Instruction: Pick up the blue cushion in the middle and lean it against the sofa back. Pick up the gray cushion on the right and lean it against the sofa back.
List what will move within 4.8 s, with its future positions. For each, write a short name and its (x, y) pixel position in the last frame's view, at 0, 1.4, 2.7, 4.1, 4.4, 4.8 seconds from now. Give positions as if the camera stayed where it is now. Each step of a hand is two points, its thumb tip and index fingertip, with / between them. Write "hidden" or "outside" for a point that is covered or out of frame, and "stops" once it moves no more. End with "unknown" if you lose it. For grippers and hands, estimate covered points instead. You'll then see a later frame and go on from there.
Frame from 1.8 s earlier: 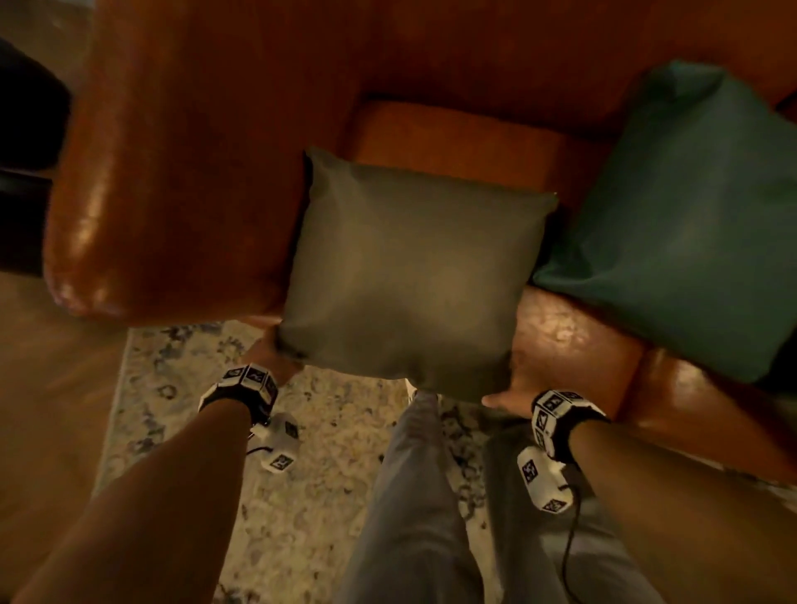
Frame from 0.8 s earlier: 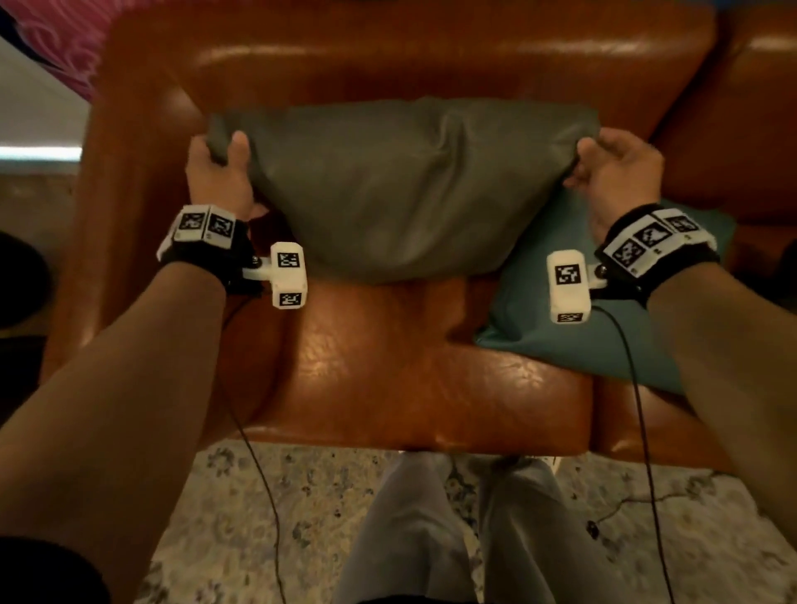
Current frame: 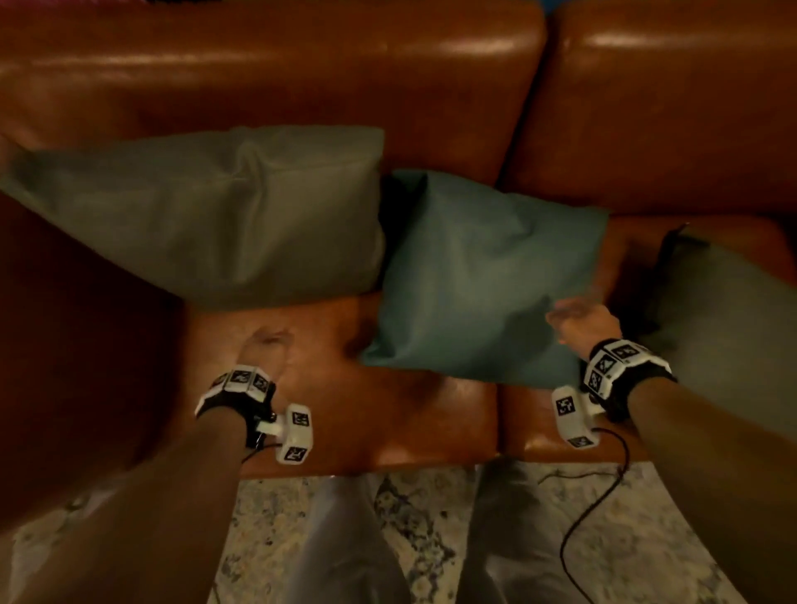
teal blue cushion: (486, 276) (535, 202) stops
gray cushion: (729, 330) (729, 330) (729, 330) (691, 301) outside outside
left hand: (295, 336)/(294, 335) (455, 262)/(410, 227) (548, 351)/(558, 358) (649, 391)/(608, 368) (791, 280)/(727, 279) (793, 162)/(744, 162)
right hand: (540, 316)/(547, 311) (614, 240)/(640, 209) (712, 401)/(720, 401) outside outside outside

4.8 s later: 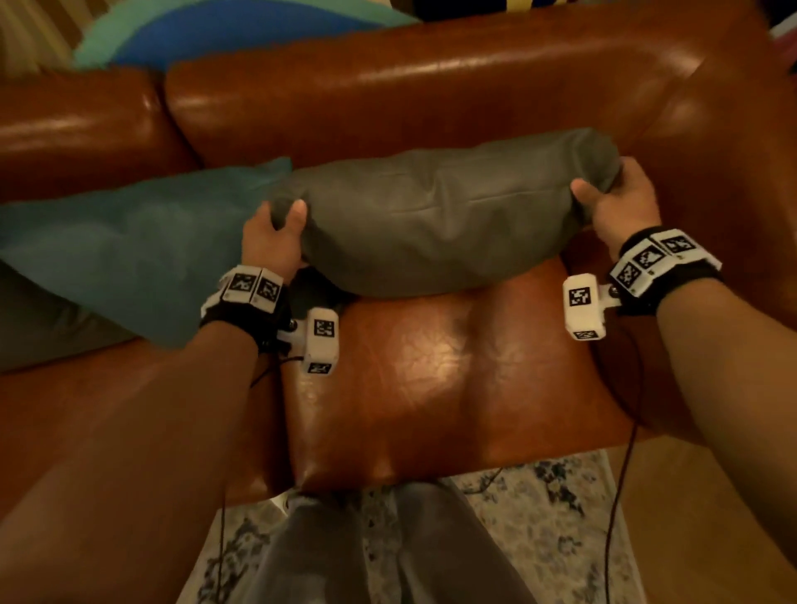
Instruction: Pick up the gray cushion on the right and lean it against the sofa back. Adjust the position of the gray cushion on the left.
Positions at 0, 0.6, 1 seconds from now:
gray cushion: (442, 218) (442, 202) (443, 195)
left hand: (301, 198)/(300, 198) (337, 204)/(332, 194) (341, 195)/(332, 186)
right hand: (573, 178)/(590, 167) (539, 184)/(580, 152) (530, 187)/(588, 147)

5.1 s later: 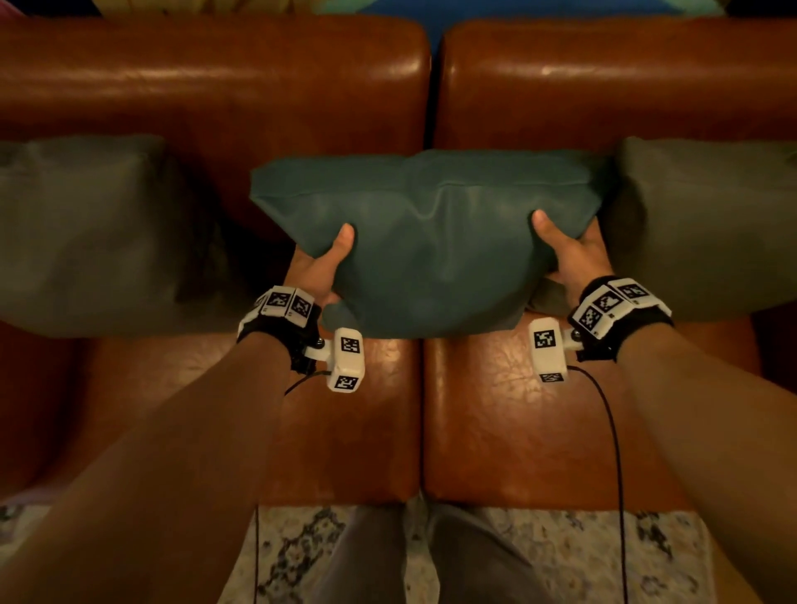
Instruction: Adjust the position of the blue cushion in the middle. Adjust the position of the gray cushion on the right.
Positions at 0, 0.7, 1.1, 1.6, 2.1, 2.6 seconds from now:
teal blue cushion: (433, 239) (411, 240) stops
gray cushion: (710, 230) (710, 230) (710, 230) (660, 219) (727, 224) (714, 216)
left hand: (353, 223)/(338, 219) (345, 337)/(349, 346) (528, 326)/(523, 332) (668, 238)/(603, 227) (766, 221)/(698, 210) (722, 221)/(669, 203)
right hand: (531, 208)/(558, 193) (558, 367)/(552, 357) (667, 373)/(675, 371) outside outside outside

